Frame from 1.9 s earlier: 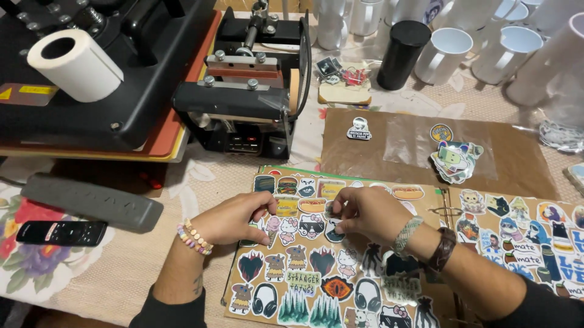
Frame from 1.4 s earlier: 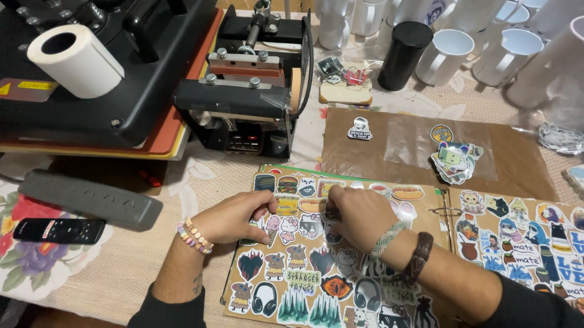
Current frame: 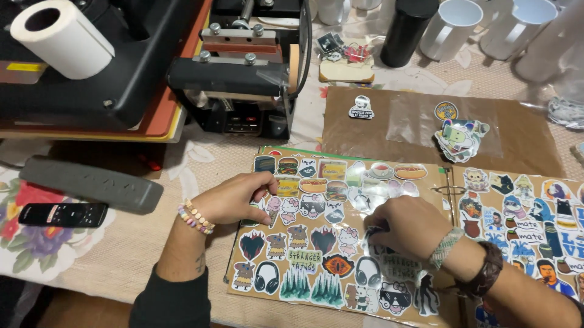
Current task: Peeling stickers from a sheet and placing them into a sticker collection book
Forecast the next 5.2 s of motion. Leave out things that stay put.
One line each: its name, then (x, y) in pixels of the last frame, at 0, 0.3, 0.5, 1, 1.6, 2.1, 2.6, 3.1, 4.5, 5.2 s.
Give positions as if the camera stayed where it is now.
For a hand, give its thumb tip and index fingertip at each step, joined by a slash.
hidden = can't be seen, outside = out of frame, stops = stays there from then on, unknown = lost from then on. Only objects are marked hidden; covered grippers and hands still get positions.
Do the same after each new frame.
Demogorgon figure sticker: (372, 235) (370, 236) (388, 209) (435, 205) (425, 199) (426, 200) (424, 201) (429, 199) stops
left hand: (267, 226)/(272, 197) (267, 225)/(272, 197) (266, 225)/(271, 198) (266, 227)/(272, 196) (267, 226)/(271, 199) (266, 227)/(272, 198) (265, 226)/(271, 198) (268, 222)/(270, 196) (242, 239)/(228, 233) (237, 254)/(234, 234)
right hand: (375, 238)/(369, 231) (371, 239)/(369, 236) (393, 214)/(408, 217) (440, 206)/(440, 182) (430, 201)/(433, 170) (451, 224)/(427, 214) (447, 232)/(424, 213) (468, 203)/(456, 185) (441, 287)/(442, 271) (443, 280)/(458, 286)

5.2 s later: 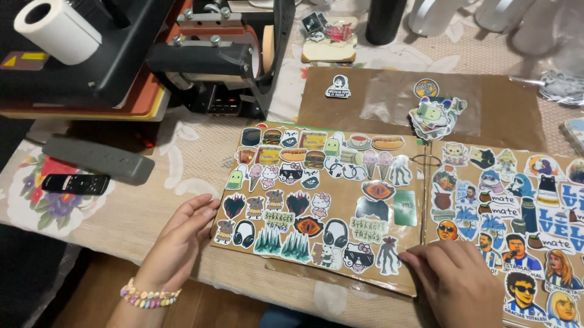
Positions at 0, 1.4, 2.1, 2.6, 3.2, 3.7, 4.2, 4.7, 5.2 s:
left hand: (211, 212)/(213, 197) (243, 211)/(226, 206) (240, 207)/(223, 213) (234, 206)/(229, 205) (240, 207)/(233, 208) (236, 205)/(231, 204) (237, 204)/(227, 186) (233, 207)/(238, 195) (232, 208)/(243, 163)
right hand: (402, 250)/(417, 256) (311, 281)/(310, 255) (259, 280)/(254, 239) (261, 278)/(254, 239) (258, 279)/(254, 240) (259, 278)/(253, 240) (258, 278)/(252, 240) (251, 275)/(254, 229) (265, 212)/(268, 194)

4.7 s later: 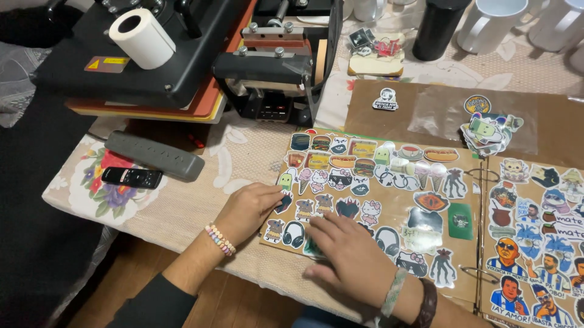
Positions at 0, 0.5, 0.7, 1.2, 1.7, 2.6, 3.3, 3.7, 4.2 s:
left hand: (281, 206)/(286, 194) (283, 205)/(298, 162) (284, 203)/(296, 162) (286, 203)/(297, 162) (286, 203)/(297, 162) (298, 206)/(303, 168) (314, 227)/(308, 171) stops
right hand: (302, 271)/(304, 227) (308, 214)/(312, 197) (305, 212)/(312, 200) (302, 210)/(309, 205) (302, 203)/(307, 195) (341, 208)/(338, 194) (324, 204)/(331, 198) (319, 201)/(326, 198) (318, 198)/(332, 181)

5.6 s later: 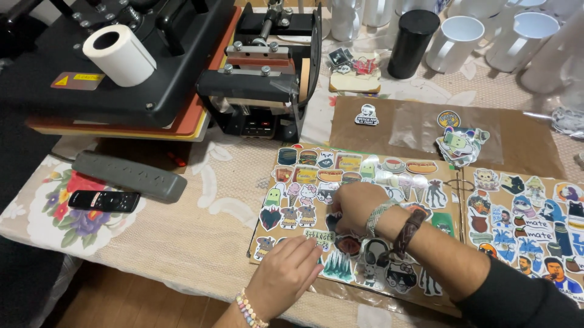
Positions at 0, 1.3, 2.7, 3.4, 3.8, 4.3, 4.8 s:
pink Hello Kitty sticker: hidden hidden (361, 227) (360, 223) (365, 207) stops
left hand: (324, 266)/(323, 250) (324, 265)/(323, 250) (358, 261)/(350, 185) stops
right hand: (340, 229)/(336, 213) (326, 217)/(327, 206) (360, 238)/(367, 217) (357, 229)/(361, 225) (362, 209)/(372, 205) (363, 205)/(369, 206) (364, 179)/(382, 167)

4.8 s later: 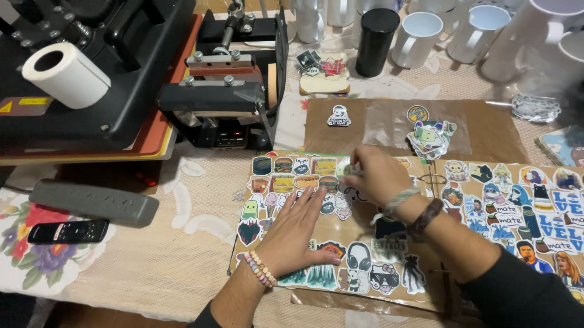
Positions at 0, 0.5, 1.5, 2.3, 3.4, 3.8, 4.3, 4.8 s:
dark teal silhouette sticker: (390, 225) (390, 225) (390, 225) (390, 225) (387, 229) (382, 214) (361, 212) (363, 212)
left hand: (341, 265)/(324, 188) (327, 226)/(326, 192) (331, 236)/(322, 190) (333, 241)/(322, 190) (333, 242)/(323, 192) stops
right hand: (341, 181)/(357, 167) (363, 266)/(365, 243) (392, 216)/(399, 204) (390, 220)/(396, 201) (388, 233)/(396, 232) (387, 215)/(398, 218) (362, 212)/(371, 213) (361, 210)/(377, 187)

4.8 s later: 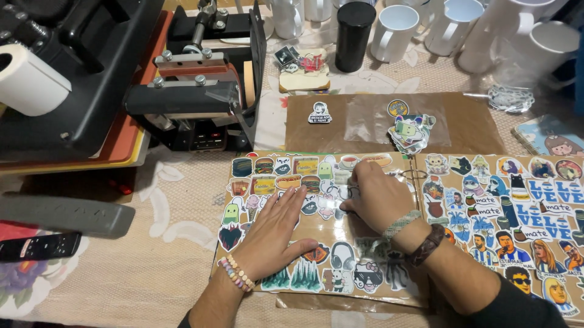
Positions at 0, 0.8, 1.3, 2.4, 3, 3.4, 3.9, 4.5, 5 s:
dark teal silhouette sticker: (345, 209) (359, 210) stops
left hand: (318, 244)/(306, 190) (345, 259)/(337, 206) (364, 265)/(357, 211) stops
right hand: (345, 206)/(360, 182) (397, 216)/(398, 200) (373, 210)/(385, 205) (374, 210)/(385, 213) (375, 211)/(385, 211) (371, 212)/(383, 210) (372, 208)/(380, 208) (372, 202)/(381, 204) (369, 207)/(379, 207)

